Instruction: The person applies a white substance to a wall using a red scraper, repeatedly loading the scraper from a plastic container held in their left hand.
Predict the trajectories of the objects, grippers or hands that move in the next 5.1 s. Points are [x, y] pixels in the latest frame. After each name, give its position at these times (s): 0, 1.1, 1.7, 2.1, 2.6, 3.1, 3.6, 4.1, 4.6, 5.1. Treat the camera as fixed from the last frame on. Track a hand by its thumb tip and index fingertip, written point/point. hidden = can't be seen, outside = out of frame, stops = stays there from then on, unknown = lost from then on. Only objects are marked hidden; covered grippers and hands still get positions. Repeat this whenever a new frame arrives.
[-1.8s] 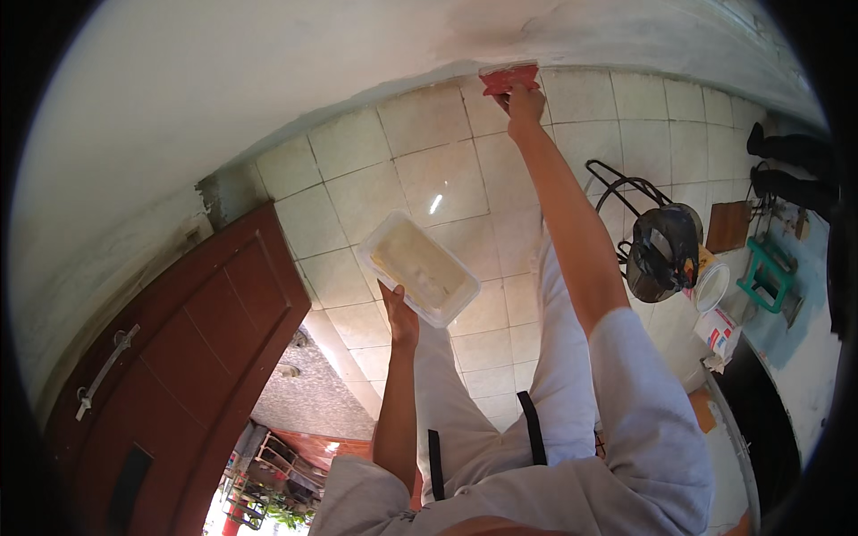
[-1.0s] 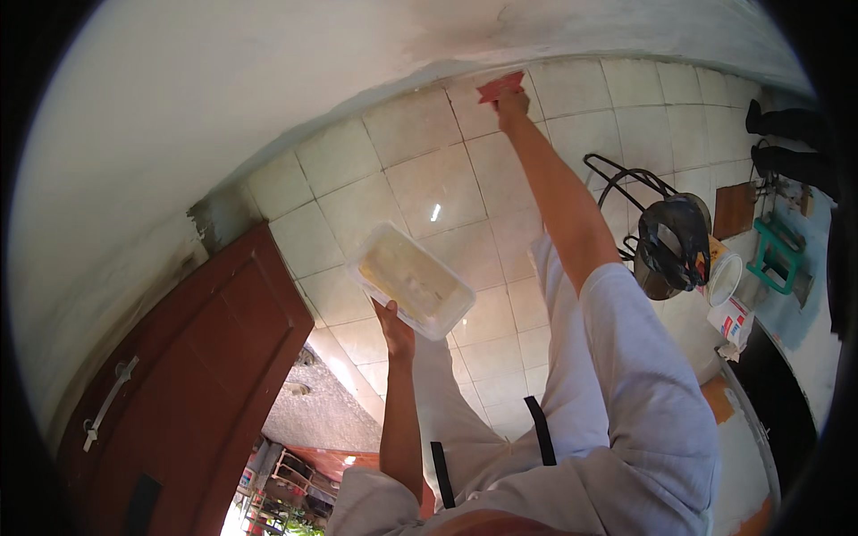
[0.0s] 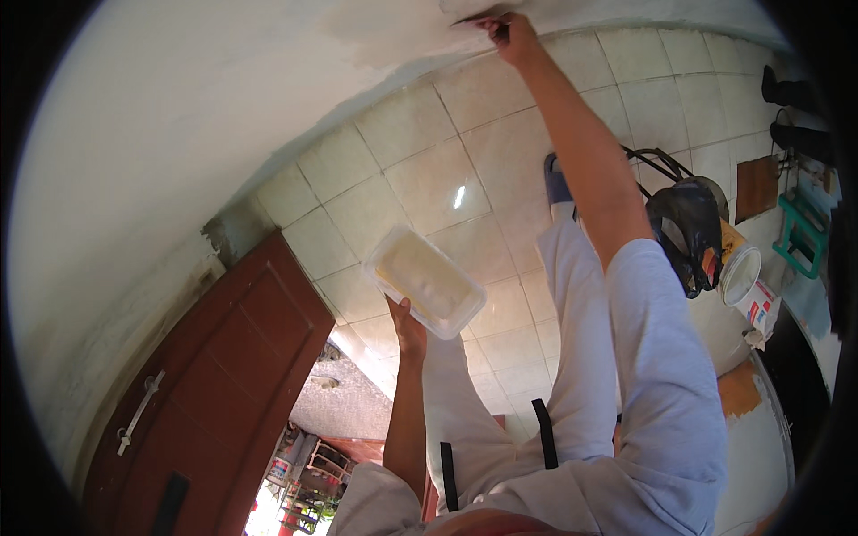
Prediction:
red plastic scraper: [483, 21] [445, 84] [293, 108] outside [383, 58] outside outside outside outside hidden
rectangular plastic putty container: [424, 280] [408, 295] [393, 303] [391, 316] [367, 337] [328, 403] outside outside outside outside
left hand: [405, 303]/[392, 278] [384, 317]/[385, 291] [368, 329]/[377, 300] [363, 344]/[374, 314] [346, 369]/[346, 331] [304, 450]/[280, 373] outside outside outside/[235, 534] outside/[237, 517]
right hand: [496, 16]/[486, 16] [452, 84]/[451, 80] [302, 116]/[302, 105] [360, 2]/[357, 23] [405, 40]/[388, 50] outside unknown

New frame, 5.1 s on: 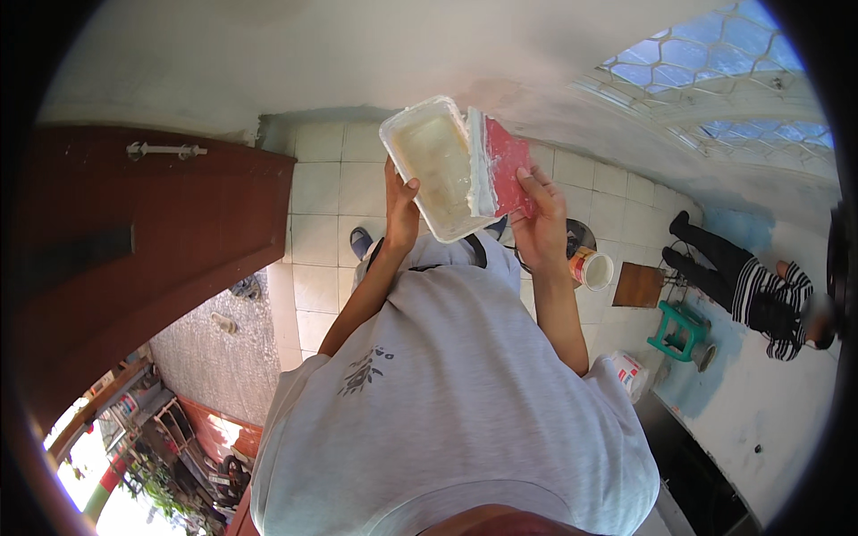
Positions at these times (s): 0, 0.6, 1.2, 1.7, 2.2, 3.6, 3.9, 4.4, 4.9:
red plastic scraper: [501, 166] [471, 148] [497, 166] [588, 144] [608, 152] [514, 107] [513, 79] [509, 83] [504, 98]
rectangular plastic putty container: [440, 167] [413, 170] [481, 166] [537, 147] [528, 147] [447, 195] [439, 196] [449, 195] [439, 196]
left hand: [416, 180]/[407, 146] [387, 177]/[384, 145] [466, 175]/[440, 141] [527, 158]/[483, 125] [512, 151]/[486, 122] [432, 200]/[421, 192] [425, 200]/[411, 191] [434, 198]/[422, 190] [424, 200]/[412, 192]
right hand: [529, 171]/[518, 152] [493, 160]/[471, 141] [507, 187]/[511, 178] [604, 165]/[608, 161] [625, 167]/[615, 154] [522, 104]/[517, 103] [524, 81]/[519, 79] [518, 87]/[514, 85] [513, 95]/[507, 94]

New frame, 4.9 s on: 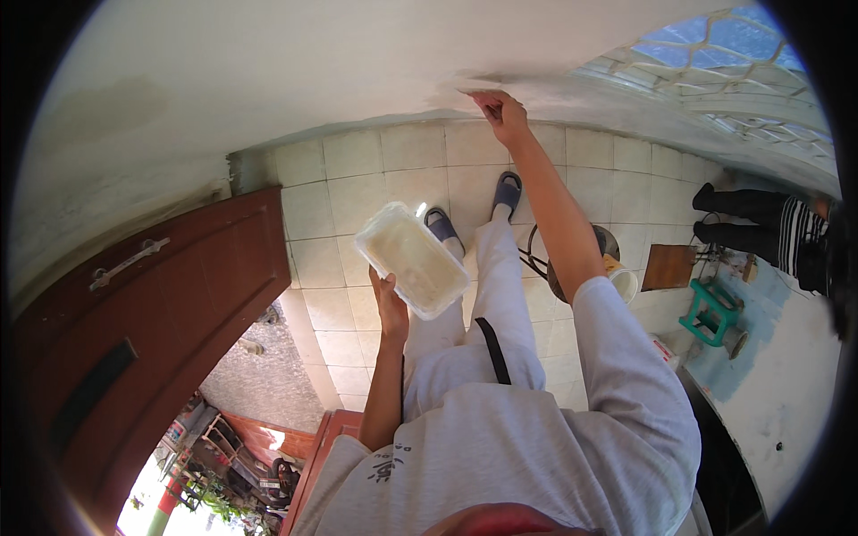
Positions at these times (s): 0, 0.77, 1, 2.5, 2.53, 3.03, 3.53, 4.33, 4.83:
red plastic scraper: [485, 98] [505, 86] [528, 82] [504, 109] [507, 112] [498, 249] [466, 250] [434, 251] [436, 255]
rectangular plastic putty container: [412, 259] [422, 257] [419, 258] [417, 239] [417, 238] [416, 215] [431, 257] [449, 246] [451, 247]
left hand: [390, 275]/[381, 254] [401, 273]/[388, 251] [399, 274]/[388, 251] [394, 257]/[378, 236] [395, 256]/[378, 234] [394, 245]/[360, 196] [443, 310]/[343, 220] [432, 290]/[365, 212] [425, 276]/[371, 210]
right hand: [497, 93]/[488, 92] [517, 86]/[513, 85] [545, 87]/[538, 84] [521, 127]/[521, 121] [523, 131]/[523, 124] [540, 264]/[508, 259] [486, 286]/[485, 252] [442, 269]/[447, 233] [444, 277]/[458, 250]

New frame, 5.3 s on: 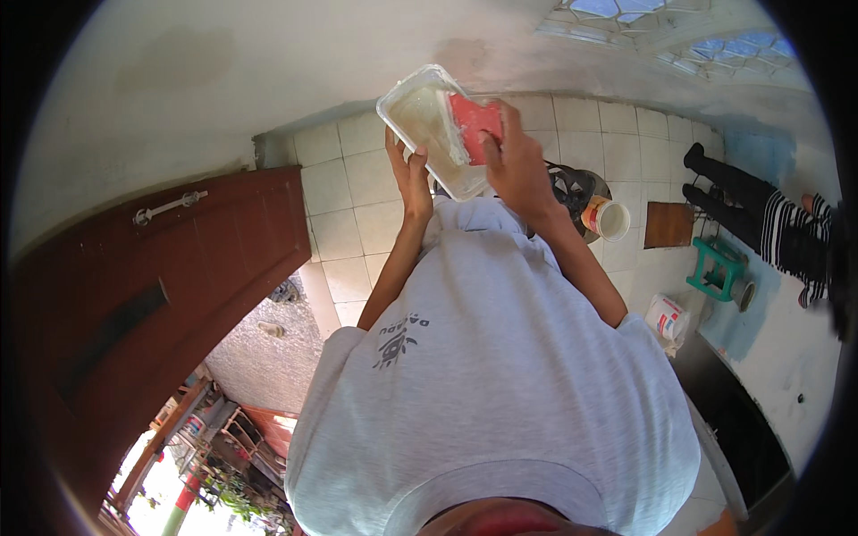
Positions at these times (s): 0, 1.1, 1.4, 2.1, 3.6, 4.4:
red plastic scraper: [473, 127] [505, 85] [497, 40] [487, 44] [493, 41] [507, 47]
rectangular plastic putty container: [434, 130] [418, 178] [426, 184] [418, 182] [421, 168] [416, 169]
left hand: [426, 147]/[391, 121] [400, 188]/[393, 178] [408, 195]/[402, 187] [399, 192]/[396, 185] [402, 178]/[396, 170] [398, 177]/[393, 169]
right hand: [484, 138]/[495, 107] [512, 83]/[509, 80] [502, 39]/[495, 36] [497, 41]/[491, 40] [502, 43]/[498, 42] [516, 48]/[513, 48]

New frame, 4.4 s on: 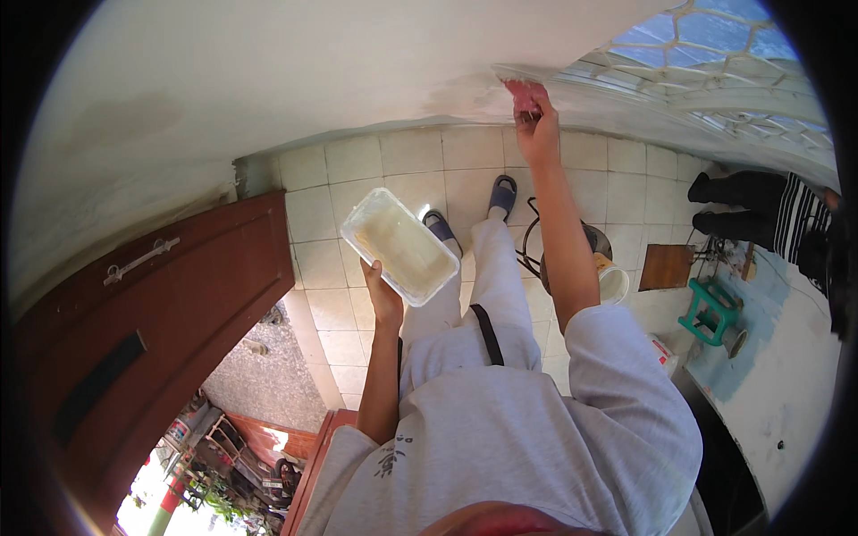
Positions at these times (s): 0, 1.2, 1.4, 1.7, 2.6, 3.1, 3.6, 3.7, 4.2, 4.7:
red plastic scraper: [524, 92] [470, 79] [489, 89] [467, 103] [474, 86] [465, 90] [450, 122] [442, 114] [442, 124] [416, 100]
right hand: [535, 94]/[531, 93] [479, 79]/[471, 77] [501, 88]/[497, 83] [478, 97]/[473, 97] [485, 88]/[479, 85] [472, 89]/[473, 87] [456, 117]/[453, 116] [450, 107]/[447, 106] [448, 121]/[448, 119] [416, 111]/[416, 107]

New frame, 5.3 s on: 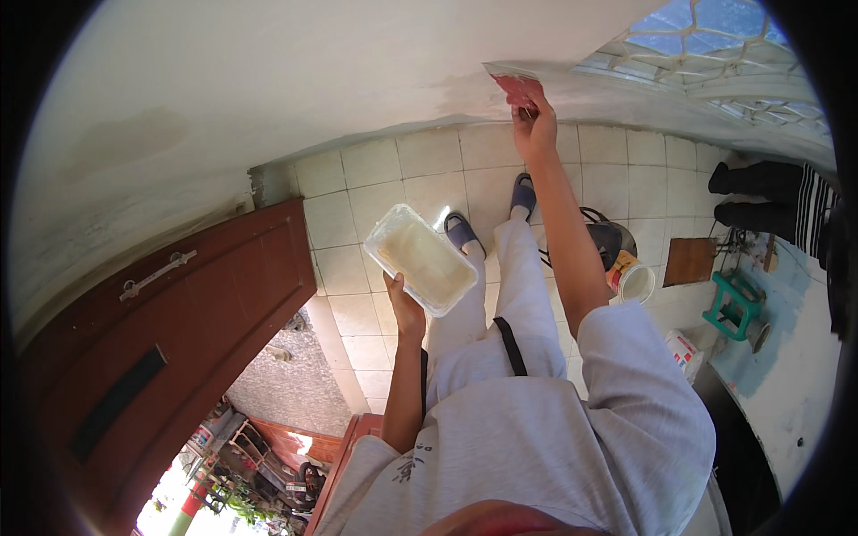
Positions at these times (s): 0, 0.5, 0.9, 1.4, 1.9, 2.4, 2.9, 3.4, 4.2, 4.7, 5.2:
red plastic scraper: [517, 87] [482, 84] [493, 117] [473, 81] [467, 93] [541, 112] [531, 81] [514, 126] [509, 124] [502, 82] [507, 103]
rectangular plastic putty container: [421, 259] [424, 258] [427, 252] [420, 258] [429, 256] [438, 246] [441, 244] [442, 236] [445, 243] stops
left hand: [398, 275]/[396, 256] [402, 272]/[397, 252] [406, 270]/[404, 250] [400, 275]/[395, 256] [409, 273]/[403, 253] [415, 262]/[411, 243] [419, 260]/[411, 238] [419, 252]/[408, 229] [423, 256]/[416, 235] stops
right hand: [527, 95]/[523, 92] [502, 82]/[496, 81] [502, 116]/[501, 114] [488, 80]/[481, 80] [482, 90]/[474, 90] [555, 113]/[552, 111] [544, 78]/[542, 77] [522, 119]/[516, 120] [517, 120]/[514, 119] [515, 88]/[511, 87] [508, 106]/[504, 106]

